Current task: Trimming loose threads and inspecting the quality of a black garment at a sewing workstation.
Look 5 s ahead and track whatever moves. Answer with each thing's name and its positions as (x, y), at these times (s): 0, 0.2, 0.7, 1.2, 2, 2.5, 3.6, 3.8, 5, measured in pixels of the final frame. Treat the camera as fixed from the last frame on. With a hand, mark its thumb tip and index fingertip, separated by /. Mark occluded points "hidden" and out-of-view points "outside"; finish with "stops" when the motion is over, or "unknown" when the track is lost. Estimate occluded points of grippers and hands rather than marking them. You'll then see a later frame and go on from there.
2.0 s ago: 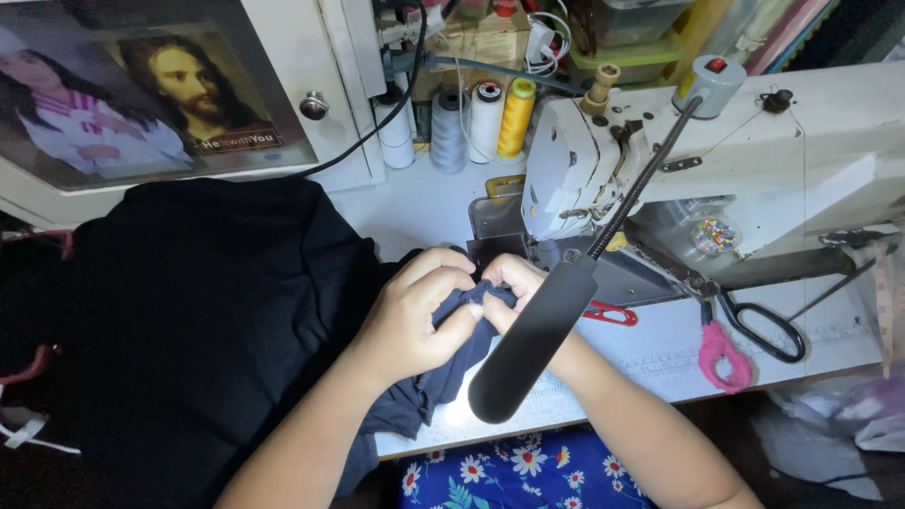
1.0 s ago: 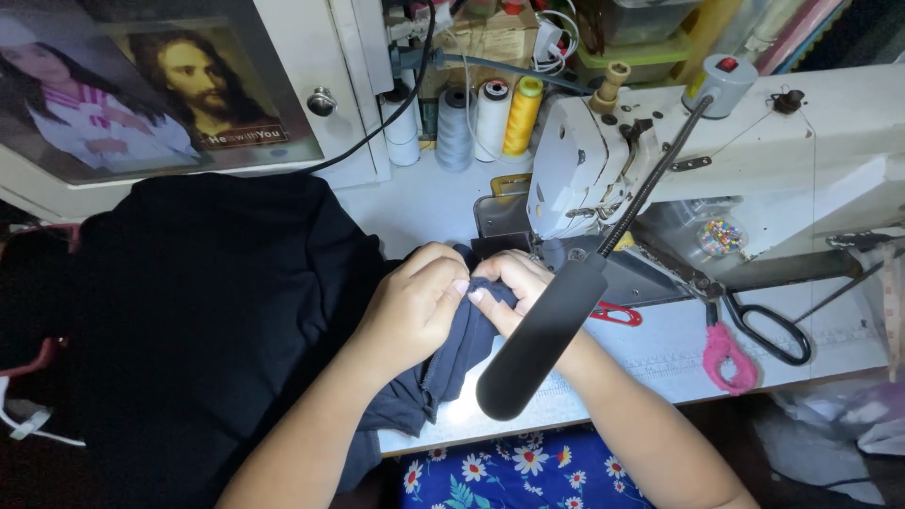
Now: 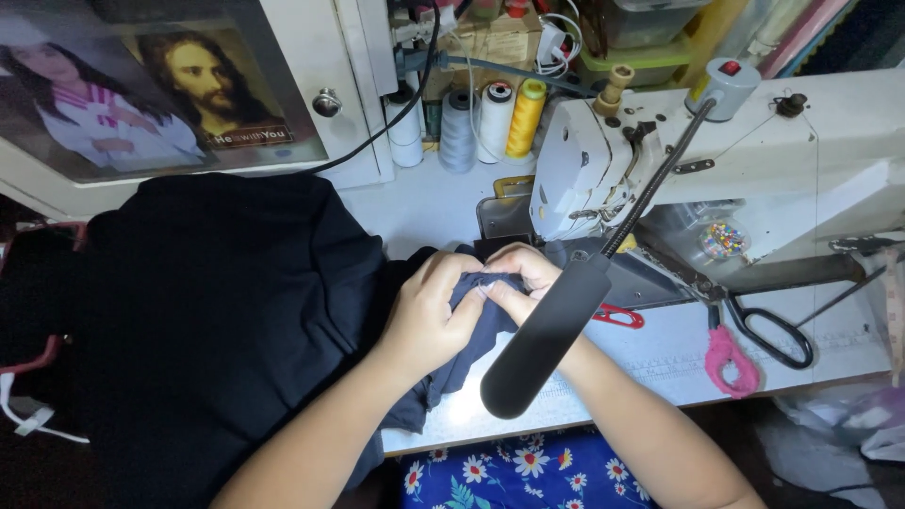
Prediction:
left hand: (476, 286)/(478, 270) (467, 278)/(475, 268) (456, 275)/(470, 257) (475, 292)/(466, 250) (469, 297)/(476, 262) (465, 278)/(469, 258) (463, 281)/(470, 269) (455, 277)/(461, 266) (460, 283)/(461, 265)

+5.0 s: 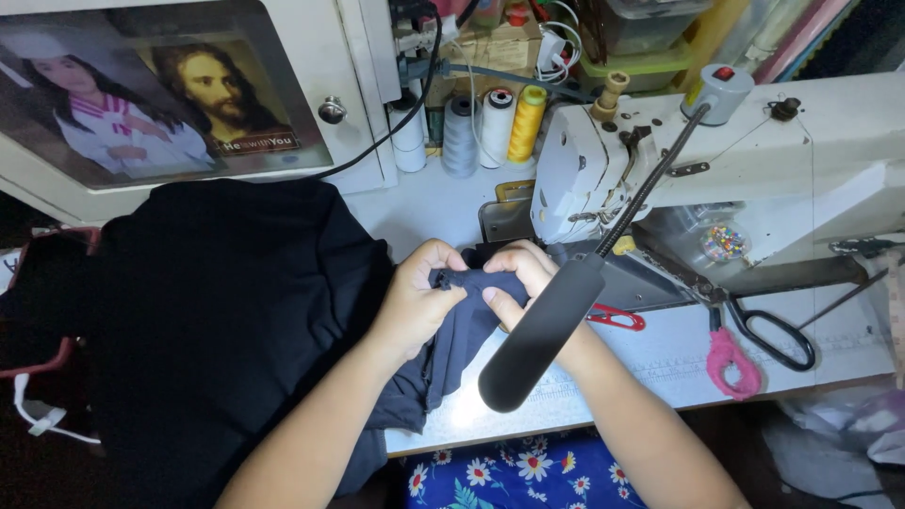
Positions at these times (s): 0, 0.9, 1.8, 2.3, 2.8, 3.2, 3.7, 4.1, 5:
left hand: (462, 285)/(463, 268) (456, 278)/(462, 263) (465, 281)/(457, 269) (461, 282)/(455, 269) (457, 277)/(464, 265) (452, 274)/(463, 252) (463, 295)/(474, 255) (437, 272)/(454, 261) (452, 287)/(455, 262)
right hand: (487, 283)/(488, 268) (485, 283)/(483, 270) (484, 280)/(489, 290) (473, 294)/(482, 285) (489, 278)/(487, 283) (484, 286)/(484, 288) (489, 288)/(490, 258) (488, 302)/(484, 271) (487, 285)/(480, 291)

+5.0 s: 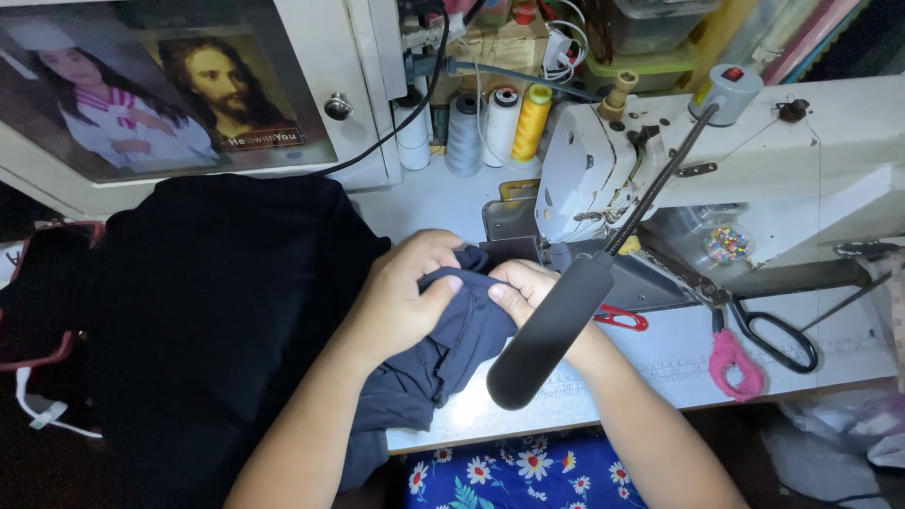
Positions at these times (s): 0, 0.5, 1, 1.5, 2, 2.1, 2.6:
black garment: (277, 325) (275, 324) (275, 325) (276, 325) (273, 325) (271, 327) (257, 343)
left hand: (456, 284)/(459, 259) (476, 310)/(481, 256) (460, 280)/(472, 255) (464, 282)/(467, 261) (482, 304)/(481, 271) (487, 329)/(487, 291) (407, 297)/(412, 288)
right hand: (490, 282)/(483, 289) (488, 280)/(484, 288) (485, 295)/(478, 289) (480, 305)/(476, 297) (480, 318)/(472, 294) (480, 323)/(473, 304) (509, 335)/(514, 334)

